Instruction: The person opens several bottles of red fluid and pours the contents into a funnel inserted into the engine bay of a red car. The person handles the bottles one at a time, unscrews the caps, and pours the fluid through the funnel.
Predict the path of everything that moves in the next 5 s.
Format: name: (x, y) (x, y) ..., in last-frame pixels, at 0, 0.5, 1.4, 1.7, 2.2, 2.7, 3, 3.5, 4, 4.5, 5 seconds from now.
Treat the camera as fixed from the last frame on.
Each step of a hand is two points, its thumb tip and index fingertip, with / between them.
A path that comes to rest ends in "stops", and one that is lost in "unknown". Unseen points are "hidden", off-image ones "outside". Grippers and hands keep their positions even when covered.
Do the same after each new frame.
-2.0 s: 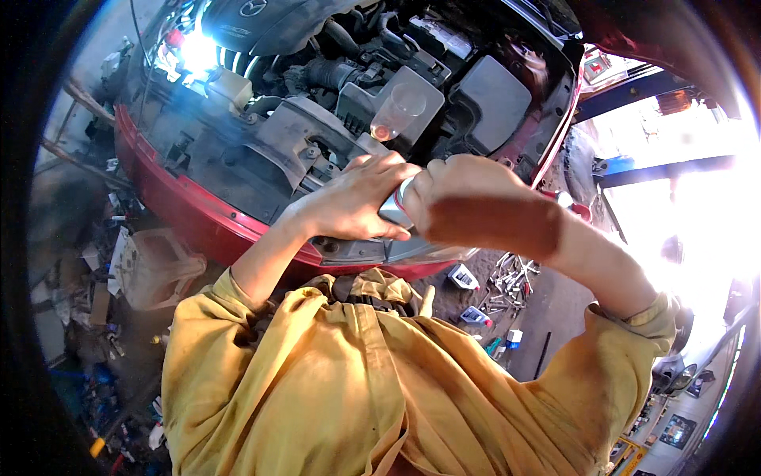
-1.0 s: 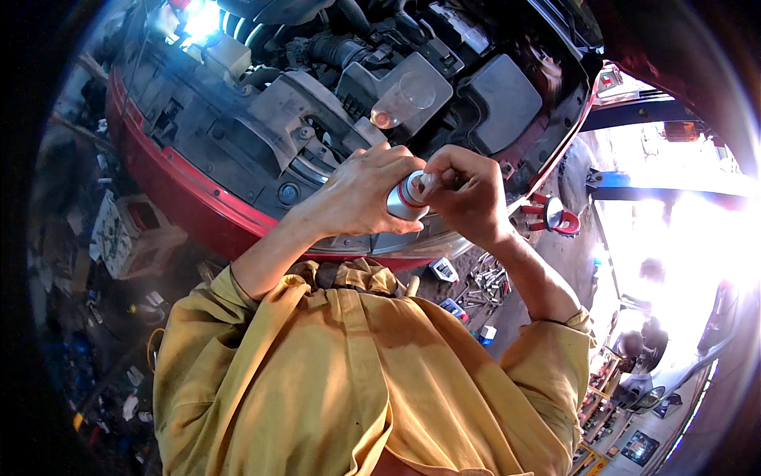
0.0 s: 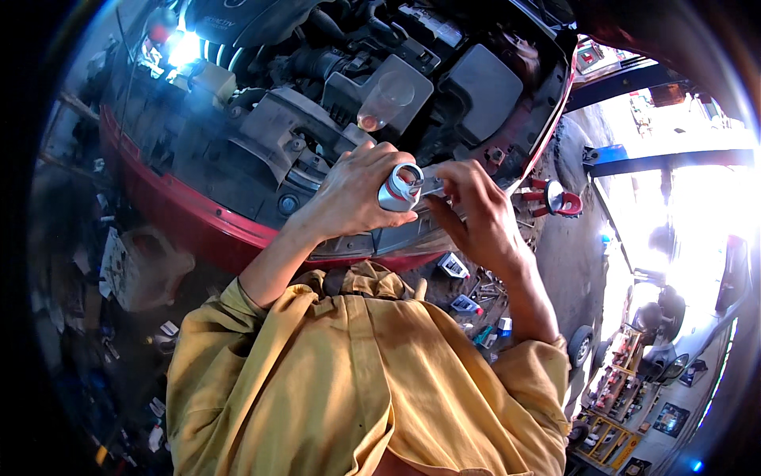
silver ATF bottle with purple label: (398, 193) (397, 193) (371, 197) (409, 192) (432, 172) (440, 162) (442, 161) stops
left hand: (406, 216)/(412, 164) (407, 215)/(410, 162) (374, 224)/(370, 164) (420, 209)/(397, 156) (444, 152)/(407, 128) (429, 141)/(414, 129) (431, 133)/(414, 131) (432, 133)/(415, 132) (433, 132)/(416, 134) (438, 133)/(420, 130) (441, 135)/(421, 128)
right hand: (433, 200)/(440, 171) (414, 191)/(432, 183) (472, 284)/(470, 291) (440, 248)/(439, 232) (482, 196)/(453, 182) (496, 177)/(473, 173) (498, 176)/(481, 179) (502, 175)/(482, 176) (503, 176)/(485, 178) (508, 179)/(485, 178) (511, 181)/(489, 178)

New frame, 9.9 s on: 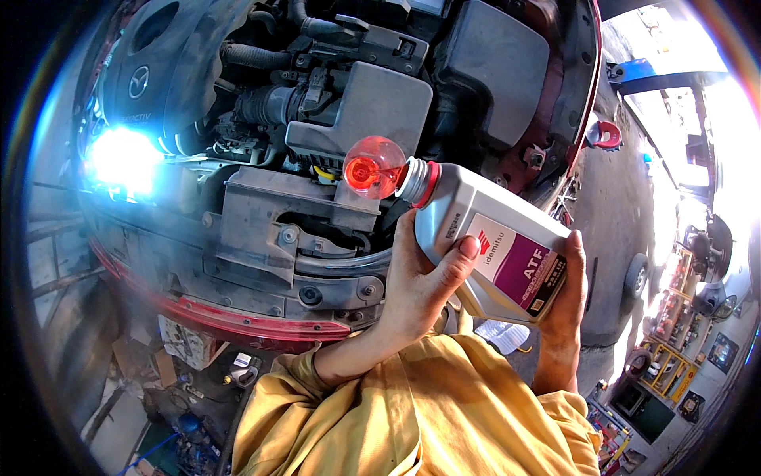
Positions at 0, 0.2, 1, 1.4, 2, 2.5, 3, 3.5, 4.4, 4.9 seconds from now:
silver ATF bottle with purple label: (490, 243) (489, 243) (489, 240) (490, 239) (500, 241) (507, 241) (509, 241) stops
left hand: (472, 243)/(441, 203) (472, 242)/(441, 202) (473, 238)/(440, 197) (473, 240)/(443, 201) (477, 243)/(449, 208) (479, 248)/(454, 204) stops
right hand: (571, 237)/(547, 234) (571, 238)/(547, 234) (572, 235)/(546, 230) (577, 235)/(549, 229) (582, 237)/(557, 230) (590, 238)/(559, 229) (590, 241)/(565, 236) (592, 243)/(570, 236) stops

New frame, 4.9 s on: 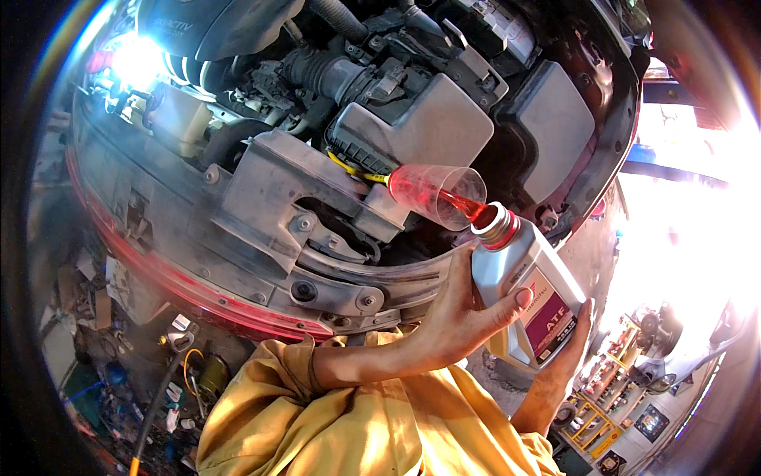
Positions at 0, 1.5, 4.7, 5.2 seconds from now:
silver ATF bottle with purple label: (527, 290) (532, 298) (537, 308) (538, 308)
left hand: (524, 294)/(498, 247) (529, 304)/(500, 256) (531, 317)/(508, 267) (528, 316)/(507, 267)

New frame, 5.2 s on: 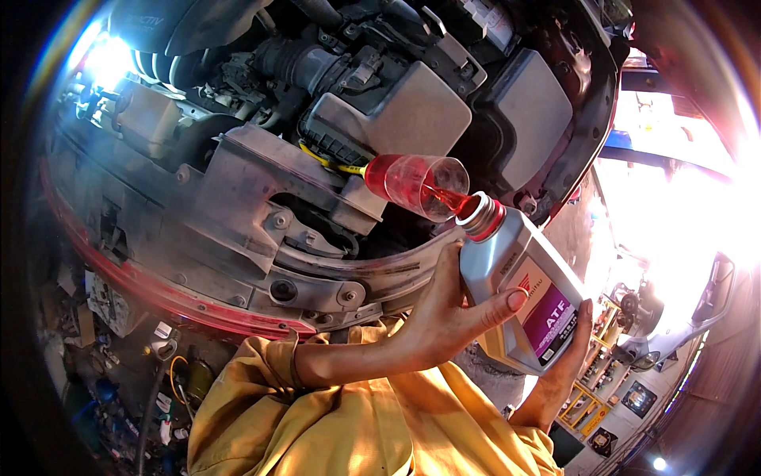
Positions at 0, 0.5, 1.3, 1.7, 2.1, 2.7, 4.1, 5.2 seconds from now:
silver ATF bottle with purple label: (522, 288) (523, 289) (529, 294) (530, 295) (533, 298) (534, 296) (544, 292) (566, 302)
left hand: (514, 296)/(488, 247) (516, 295)/(491, 247) (523, 300)/(499, 252) (523, 304)/(497, 255) (528, 311)/(498, 252) (527, 311)/(501, 245) (516, 309)/(543, 267) (511, 276)/(560, 257)

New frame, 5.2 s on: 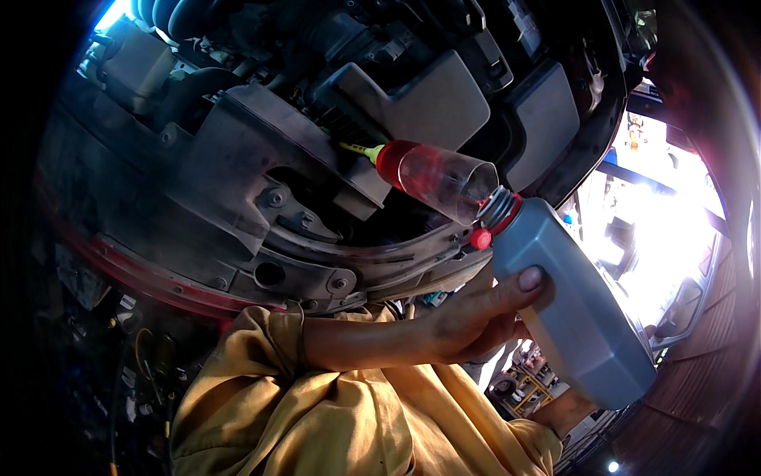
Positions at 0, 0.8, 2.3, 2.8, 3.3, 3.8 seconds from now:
silver ATF bottle with purple label: (568, 300) (578, 296) (575, 293) (582, 296) (589, 274) (590, 275)
left hand: (526, 270)/(561, 256) (527, 258)/(561, 258) (530, 257)/(562, 253) (535, 284)/(561, 272) (562, 292)/(562, 276) (563, 286)/(564, 270)

